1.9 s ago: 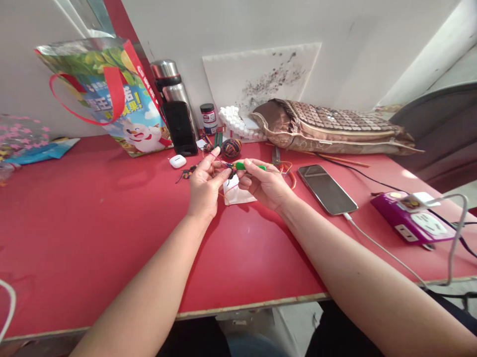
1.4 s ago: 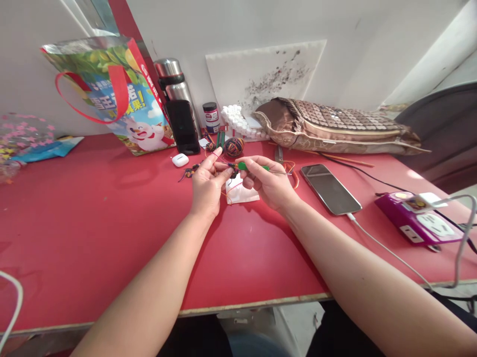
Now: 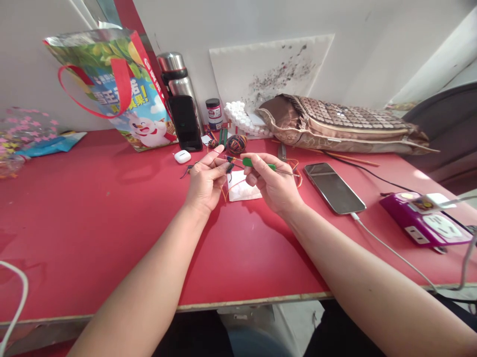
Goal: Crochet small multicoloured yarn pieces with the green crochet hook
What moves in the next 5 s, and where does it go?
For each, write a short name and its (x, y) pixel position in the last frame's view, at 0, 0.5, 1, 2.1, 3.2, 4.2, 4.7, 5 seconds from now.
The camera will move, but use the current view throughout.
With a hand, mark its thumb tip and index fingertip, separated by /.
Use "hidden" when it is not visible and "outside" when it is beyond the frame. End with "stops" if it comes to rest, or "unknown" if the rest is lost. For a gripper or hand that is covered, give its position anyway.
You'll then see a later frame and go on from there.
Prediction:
green crochet hook: (252, 163) (254, 162) (255, 163) (257, 166) (261, 162) stops
small multicoloured crochet piece: (230, 166) (229, 165) (227, 166) (225, 170) (232, 168) (232, 166) (232, 166) (239, 168)
left hand: (233, 161)/(226, 148) (234, 161)/(226, 147) (231, 162)/(224, 144) (229, 165)/(227, 149) (238, 162)/(232, 146) (237, 160)/(228, 143) (237, 160)/(229, 145) (243, 162)/(236, 148)
right hand: (250, 154)/(243, 158) (251, 153)/(245, 159) (251, 153)/(246, 160) (251, 158)/(249, 163) (258, 153)/(254, 160) (258, 150)/(254, 157) (258, 153)/(254, 159) (257, 153)/(256, 162)

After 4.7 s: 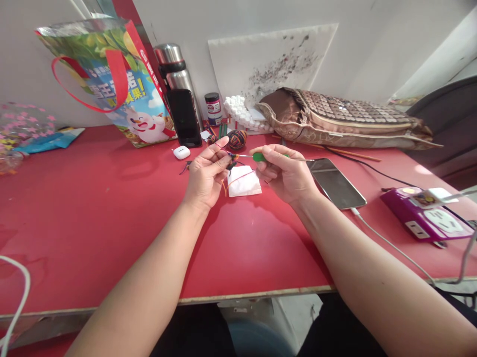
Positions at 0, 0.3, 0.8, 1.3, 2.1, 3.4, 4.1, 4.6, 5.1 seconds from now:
small multicoloured crochet piece: (231, 162) (239, 163) (242, 161) (242, 164) (242, 158) stops
left hand: (236, 155)/(228, 140) (242, 157)/(235, 142) (245, 155)/(235, 142) (245, 159)/(234, 139) (248, 158)/(236, 136) (245, 157)/(230, 131) stops
right hand: (257, 148)/(254, 154) (257, 148)/(255, 156) (252, 142)/(247, 150) (253, 143)/(244, 151) (256, 143)/(246, 149) (254, 144)/(241, 148) (256, 143)/(246, 151) stops

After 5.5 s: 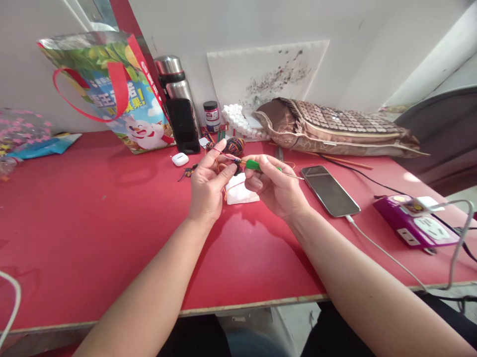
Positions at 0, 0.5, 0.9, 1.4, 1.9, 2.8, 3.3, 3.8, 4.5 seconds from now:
green crochet hook: (255, 166) (255, 166) (258, 162) (251, 167) (250, 167) (257, 180) (251, 176) (248, 177) (250, 173)
right hand: (256, 154)/(246, 161) (256, 151)/(245, 160) (261, 147)/(250, 154) (252, 153)/(242, 161) (250, 154)/(241, 161) (238, 170)/(233, 169) (241, 170)/(231, 165) (237, 176)/(232, 163) (242, 171)/(233, 164)

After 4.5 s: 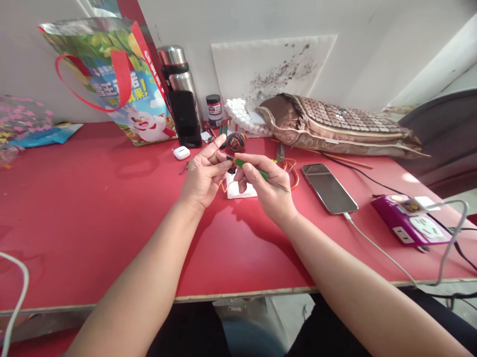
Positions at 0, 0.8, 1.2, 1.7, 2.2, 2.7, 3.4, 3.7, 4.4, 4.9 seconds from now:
left hand: (235, 161)/(228, 136) (233, 161)/(225, 135) (231, 160)/(223, 134) (233, 159)/(223, 132) (232, 157)/(227, 138) (234, 158)/(224, 134) (237, 158)/(228, 138) (234, 159)/(225, 138) (236, 161)/(225, 146) (239, 160)/(231, 145)
right hand: (243, 165)/(235, 158) (247, 161)/(238, 157) (248, 161)/(240, 158) (246, 161)/(238, 158) (247, 159)/(240, 156) (248, 157)/(241, 156) (253, 154)/(244, 154) (251, 156)/(242, 156) (248, 159)/(240, 159) (252, 153)/(242, 158)

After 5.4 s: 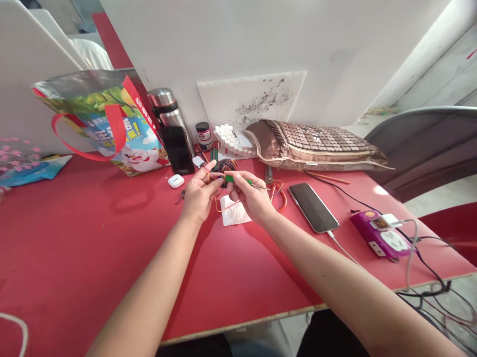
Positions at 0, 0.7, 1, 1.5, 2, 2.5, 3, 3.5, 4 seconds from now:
small multicoloured crochet piece: (224, 182) (223, 185) (222, 188) (220, 188) (219, 189) (219, 189) (216, 188) stops
left hand: (227, 178)/(216, 162) (228, 182)/(211, 161) (224, 185)/(213, 164) (220, 185)/(212, 166) (220, 185)/(211, 165) (221, 185)/(213, 167) (219, 185)/(210, 163) stops

